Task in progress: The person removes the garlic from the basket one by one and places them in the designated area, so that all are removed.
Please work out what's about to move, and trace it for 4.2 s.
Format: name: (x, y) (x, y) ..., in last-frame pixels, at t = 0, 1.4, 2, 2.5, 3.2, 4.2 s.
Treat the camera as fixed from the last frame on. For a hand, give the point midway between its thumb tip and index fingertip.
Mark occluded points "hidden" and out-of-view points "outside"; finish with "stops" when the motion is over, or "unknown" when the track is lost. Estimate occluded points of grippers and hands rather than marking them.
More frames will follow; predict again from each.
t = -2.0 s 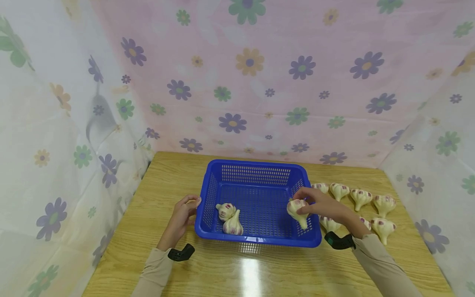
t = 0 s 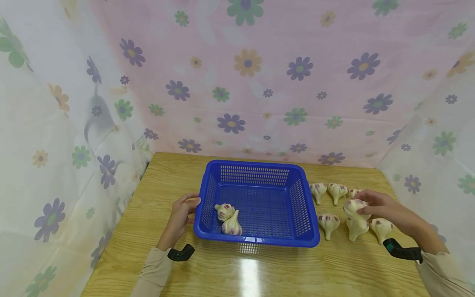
white garlic bulb with purple marks: (356, 211) (405, 228) (411, 238) stops
right hand: (362, 203) (410, 219) (416, 227) (412, 226) unknown

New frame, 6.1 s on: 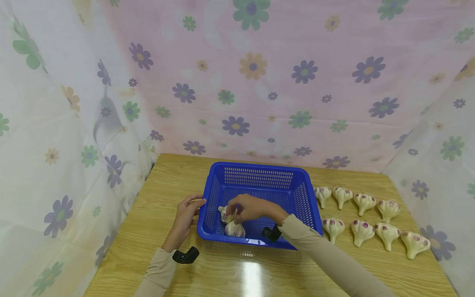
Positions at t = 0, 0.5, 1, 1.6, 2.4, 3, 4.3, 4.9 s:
white garlic bulb with purple marks: (235, 229) (242, 229) (245, 228) (248, 228) (253, 225) (261, 220) (294, 209) (304, 212)
right hand: (236, 221) (241, 226) (244, 228) (248, 231) (251, 230) (258, 224) (293, 208) (305, 210)

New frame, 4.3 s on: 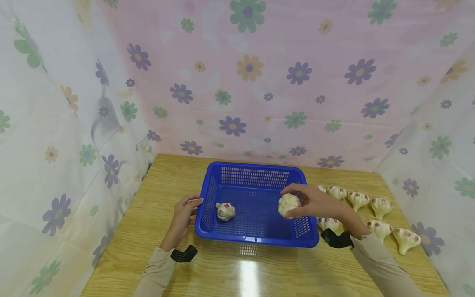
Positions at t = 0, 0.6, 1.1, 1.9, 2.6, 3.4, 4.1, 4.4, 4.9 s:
white garlic bulb with purple marks: (289, 206) (299, 209) (306, 212) (322, 224) (333, 237) (334, 251) stops
right hand: (289, 205) (300, 207) (306, 211) (322, 217) (336, 229) (335, 244) stops

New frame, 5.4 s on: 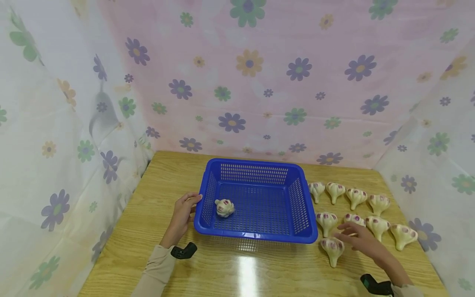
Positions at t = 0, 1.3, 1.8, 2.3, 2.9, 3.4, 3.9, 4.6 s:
white garlic bulb with purple marks: (225, 208) (225, 208) (225, 208) (225, 208) (225, 208) (224, 209) (227, 213) (241, 207)
right hand: (342, 232) (291, 208) (271, 207) (256, 209) (238, 207) (225, 204) (225, 212) (239, 206)

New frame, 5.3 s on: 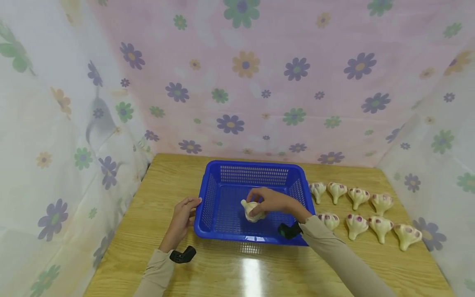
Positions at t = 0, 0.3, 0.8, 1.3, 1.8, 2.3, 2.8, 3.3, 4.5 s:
white garlic bulb with purple marks: (254, 211) (258, 212) (274, 212) (291, 214) (307, 218) (328, 228) (342, 236) (353, 242) (370, 263)
right hand: (253, 211) (258, 211) (275, 212) (292, 212) (311, 216) (331, 225) (348, 230) (358, 235) (373, 255)

